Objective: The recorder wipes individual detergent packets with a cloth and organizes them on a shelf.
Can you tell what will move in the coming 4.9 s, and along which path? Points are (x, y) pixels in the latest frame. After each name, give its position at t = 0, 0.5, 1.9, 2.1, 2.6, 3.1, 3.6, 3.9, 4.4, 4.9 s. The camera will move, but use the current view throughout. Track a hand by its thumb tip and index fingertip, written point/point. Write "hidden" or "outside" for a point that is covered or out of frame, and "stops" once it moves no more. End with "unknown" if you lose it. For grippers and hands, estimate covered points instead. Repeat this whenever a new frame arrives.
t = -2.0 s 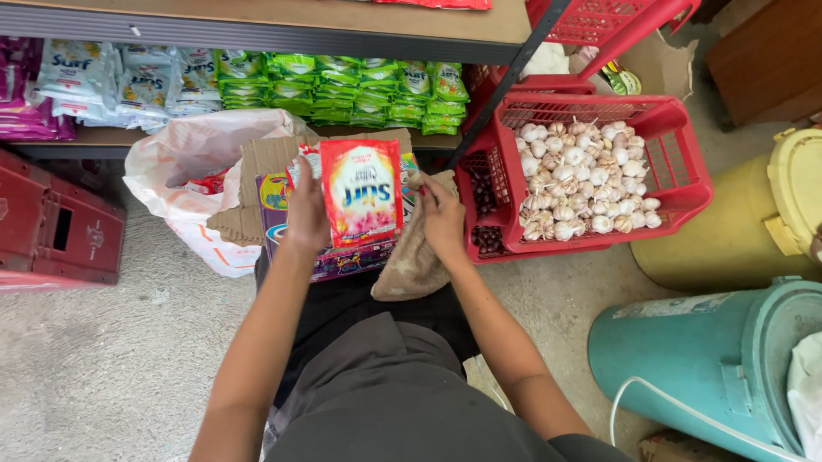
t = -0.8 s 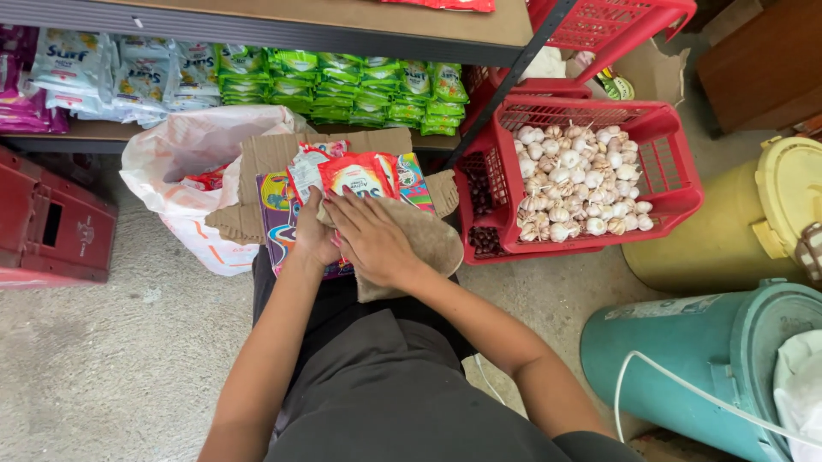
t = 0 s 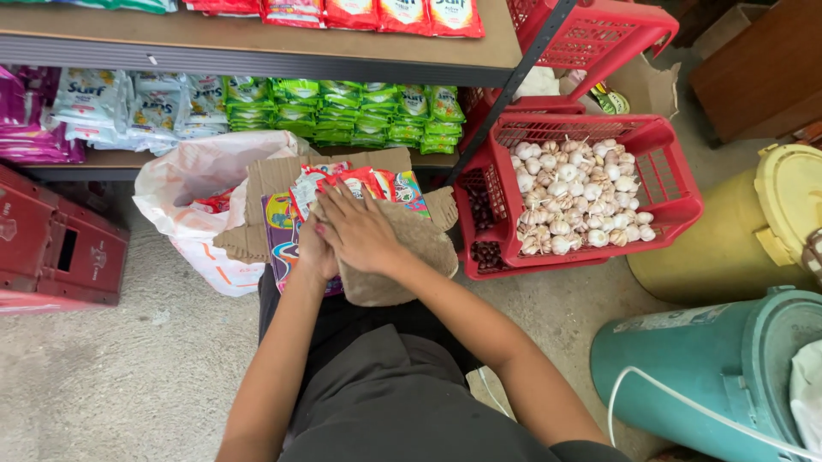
strip of red Surf detergent packets: (344, 195) (328, 197) (315, 199) (338, 200) (317, 214) (346, 212) (344, 208) (342, 214) (334, 211) (342, 205)
brown wiping cloth: (406, 254) (401, 250) (378, 255) (406, 256) (369, 262) (399, 268) (398, 262) (377, 273) (374, 272) (402, 263)
left hand: (316, 204)/(343, 193) (314, 209)/(354, 205) (314, 208)/(348, 197) (312, 210)/(341, 201) (306, 209)/(348, 200) (305, 209)/(347, 202) (301, 209)/(337, 199) (306, 205)/(352, 198) stops
right hand: (319, 230)/(317, 194) (330, 217)/(329, 194) (322, 203)/(320, 173) (333, 238)/(327, 206) (334, 196)/(327, 170) (338, 266)/(327, 232) (333, 258)/(324, 226) (359, 224)/(360, 196) (345, 212)/(345, 184) (351, 231)/(349, 207)

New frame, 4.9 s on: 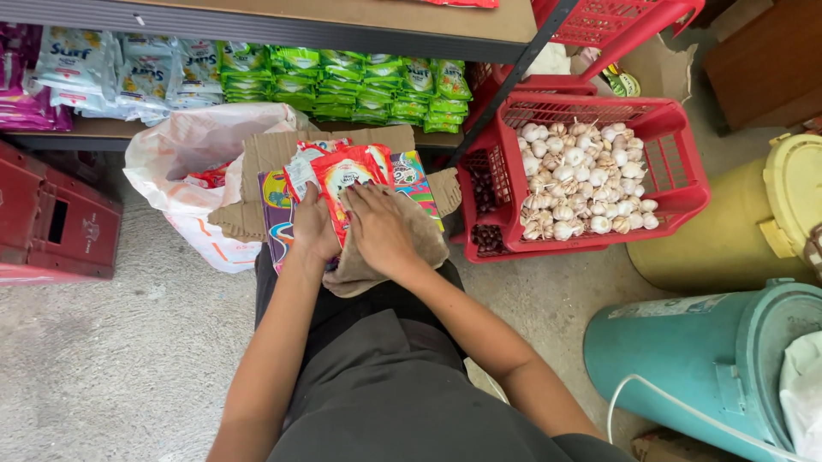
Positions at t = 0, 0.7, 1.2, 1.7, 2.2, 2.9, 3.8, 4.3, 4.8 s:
strip of red Surf detergent packets: (344, 184) (343, 182) (352, 190) (341, 81) (340, 163) (352, 224) (352, 236) (349, 208) (341, 203)
brown wiping cloth: (405, 246) (376, 233) (387, 233) (394, 226) (425, 218) (415, 255) (405, 266) (412, 261) (410, 270)
left hand: (311, 179)/(352, 173) (321, 177)/(354, 170) (336, 181)/(360, 178) outside (240, 57)/(296, 12) (341, 195)/(373, 191) (342, 202)/(382, 193) (333, 192)/(367, 177) (316, 187)/(360, 170)
right hand: (353, 212)/(352, 186) (377, 162)/(371, 152) (408, 168)/(404, 158) (439, 162)/(437, 151) (450, 158)/(450, 150) (356, 205)/(343, 187) (343, 208)/(327, 187) (344, 252)/(326, 219) (333, 253)/(317, 219)

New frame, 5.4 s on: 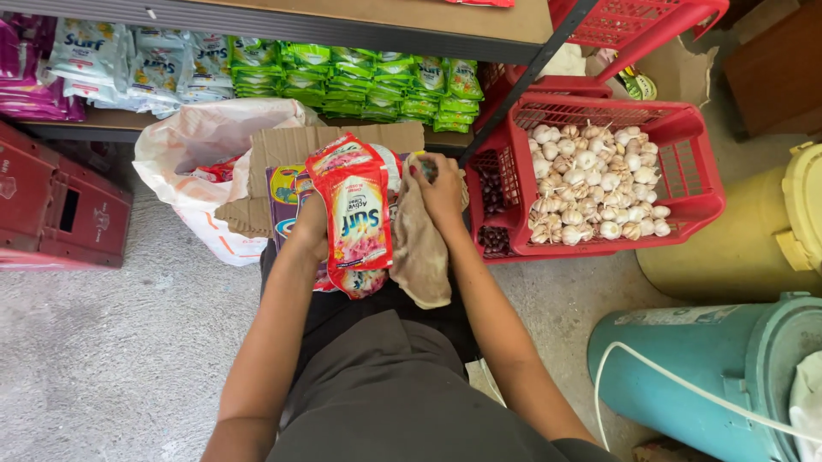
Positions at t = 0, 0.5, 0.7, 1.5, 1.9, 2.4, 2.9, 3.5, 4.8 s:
strip of red Surf detergent packets: (356, 216) (346, 210) (342, 210) (342, 213) (344, 206) (341, 206) (343, 214) (348, 215) (341, 211)
brown wiping cloth: (419, 241) (420, 229) (410, 262) (403, 263) (415, 267) (415, 265) (406, 268) (413, 269) (403, 262)
left hand: (338, 176)/(365, 175) (322, 175)/(362, 164) (322, 177)/(358, 165) (321, 193)/(344, 176) (321, 188)/(347, 168) (307, 183)/(336, 166) (328, 184)/(351, 175) (329, 185)/(355, 175) (317, 183)/(342, 174)
right hand: (411, 168)/(418, 155) (435, 161)/(439, 162) (363, 217)/(355, 189) (360, 229)/(339, 201) (361, 262)/(341, 231) (364, 258)/(348, 222) (370, 229)/(355, 191) (382, 220)/(368, 187) (342, 207)/(327, 185)

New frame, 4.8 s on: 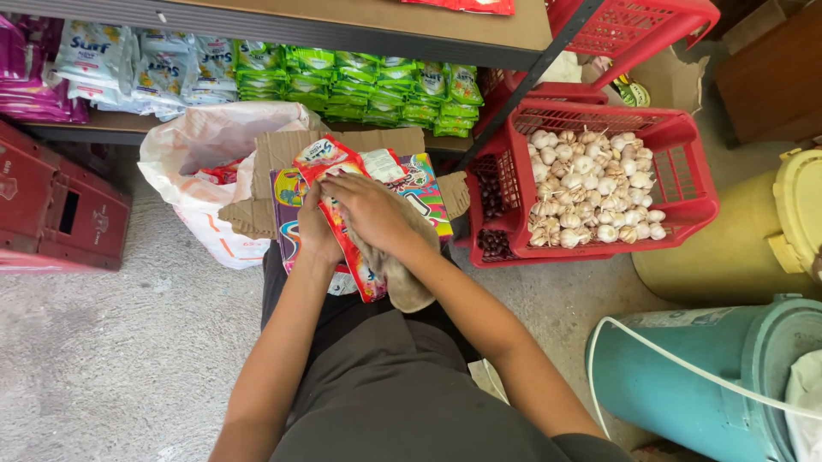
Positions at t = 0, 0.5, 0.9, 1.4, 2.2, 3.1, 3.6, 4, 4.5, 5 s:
brown wiping cloth: (403, 259) (417, 257) (414, 255) (403, 256) (378, 240) (408, 257) (407, 250) (408, 257) (399, 262) (395, 265)
left hand: (317, 181)/(342, 172) (309, 184)/(337, 171) (308, 184)/(337, 177) (308, 182)/(337, 174) (310, 181)/(344, 166) (348, 212)/(358, 205) (326, 164)/(363, 152) (321, 180)/(343, 166) (326, 188)/(348, 173) (319, 185)/(342, 173)
right hand: (342, 205)/(327, 182) (355, 256)/(335, 226) (347, 245)/(331, 220) (343, 212)/(322, 190) (342, 168)/(324, 145) (402, 183)/(408, 158) (409, 182)/(409, 163) (360, 227)/(337, 205) (363, 213)/(329, 190) (356, 224)/(318, 205)

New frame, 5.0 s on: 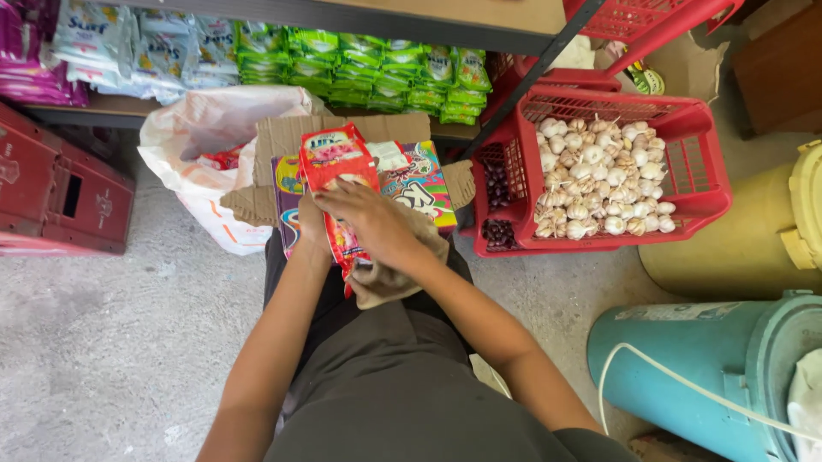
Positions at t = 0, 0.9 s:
right hand: (359, 216)/(320, 197) (409, 227)/(380, 206)

